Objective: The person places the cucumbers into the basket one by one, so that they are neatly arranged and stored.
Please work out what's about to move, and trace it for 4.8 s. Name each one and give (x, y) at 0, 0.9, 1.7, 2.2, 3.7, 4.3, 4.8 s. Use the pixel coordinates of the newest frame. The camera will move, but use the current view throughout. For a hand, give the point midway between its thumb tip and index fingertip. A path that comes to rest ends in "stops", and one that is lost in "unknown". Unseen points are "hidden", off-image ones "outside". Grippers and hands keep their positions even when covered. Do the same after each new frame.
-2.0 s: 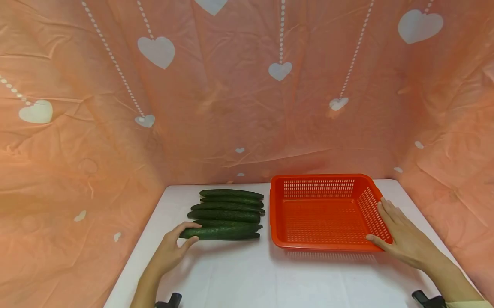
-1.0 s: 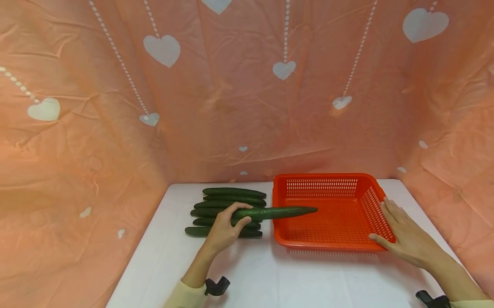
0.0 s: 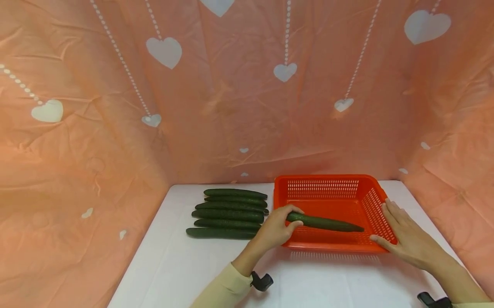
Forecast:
dark green cucumber: (324, 223) (340, 228) (329, 238) stops
left hand: (301, 220) (319, 224) (287, 207) (246, 211) (201, 232) (199, 238) (197, 239)

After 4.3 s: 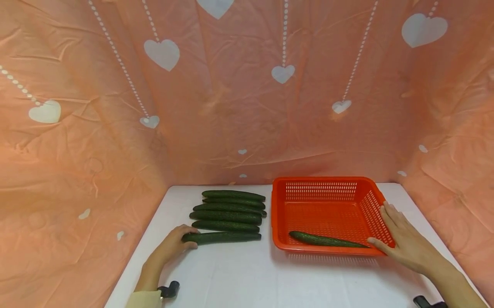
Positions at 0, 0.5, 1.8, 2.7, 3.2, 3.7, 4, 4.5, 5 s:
dark green cucumber: (221, 237) (220, 238) (224, 222) (262, 212) (287, 208) (311, 213) (321, 216) (331, 222) (334, 227)
left hand: (196, 240) (194, 241) (196, 228) (233, 214) (258, 208) (283, 208) (294, 209) (305, 214) (306, 218)

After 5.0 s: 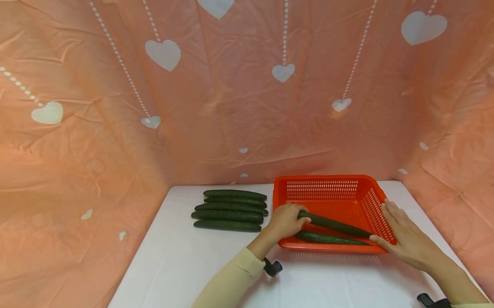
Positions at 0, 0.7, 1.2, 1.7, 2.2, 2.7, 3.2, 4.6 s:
left hand: (307, 217) (283, 201) (246, 206) (226, 215) (212, 221) (205, 223) (205, 228) (203, 229)

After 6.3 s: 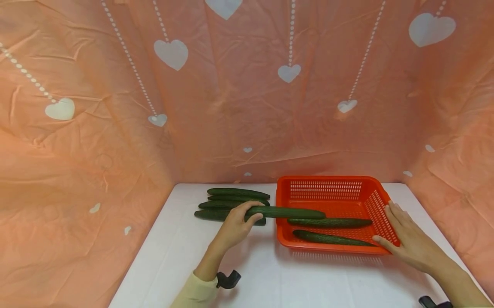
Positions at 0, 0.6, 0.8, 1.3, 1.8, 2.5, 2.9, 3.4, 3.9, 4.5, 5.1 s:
dark green cucumber: (286, 213) (309, 216) (315, 218) (328, 220) (333, 220) (340, 228) (332, 231) stops
left hand: (261, 212) (287, 211) (293, 211) (305, 211) (311, 212) (318, 217) (302, 204) (267, 199) (237, 204) (219, 210) (213, 218)

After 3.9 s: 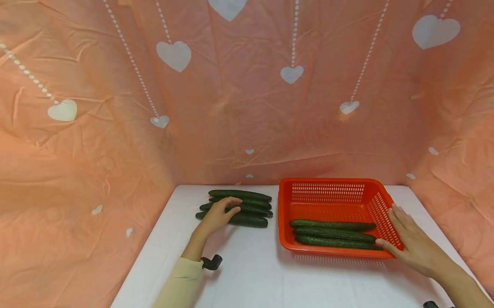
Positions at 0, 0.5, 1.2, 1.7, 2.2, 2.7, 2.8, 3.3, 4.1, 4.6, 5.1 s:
dark green cucumber: (232, 219) (232, 219) (233, 221) (233, 221) (232, 206) (267, 198) (275, 197) (309, 197) (328, 199) (337, 200) (337, 210)
left hand: (238, 206) (220, 212) (215, 220) (212, 220) (213, 209) (244, 201) (252, 199) (284, 198) (306, 198) (316, 199) (314, 207)

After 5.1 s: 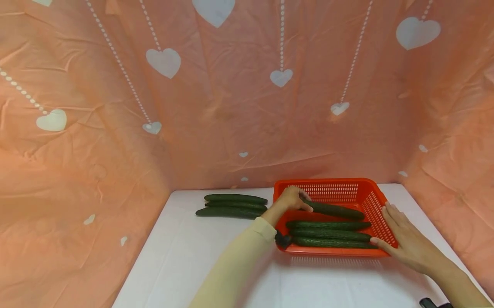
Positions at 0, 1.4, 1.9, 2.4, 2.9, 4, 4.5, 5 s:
dark green cucumber: (232, 211) (232, 211) (232, 211) (234, 215) (232, 214) (251, 204) (279, 202) (302, 198)
left hand: (309, 207) (232, 202) (217, 209) (214, 216) (211, 215) (230, 209) (255, 207) (275, 201)

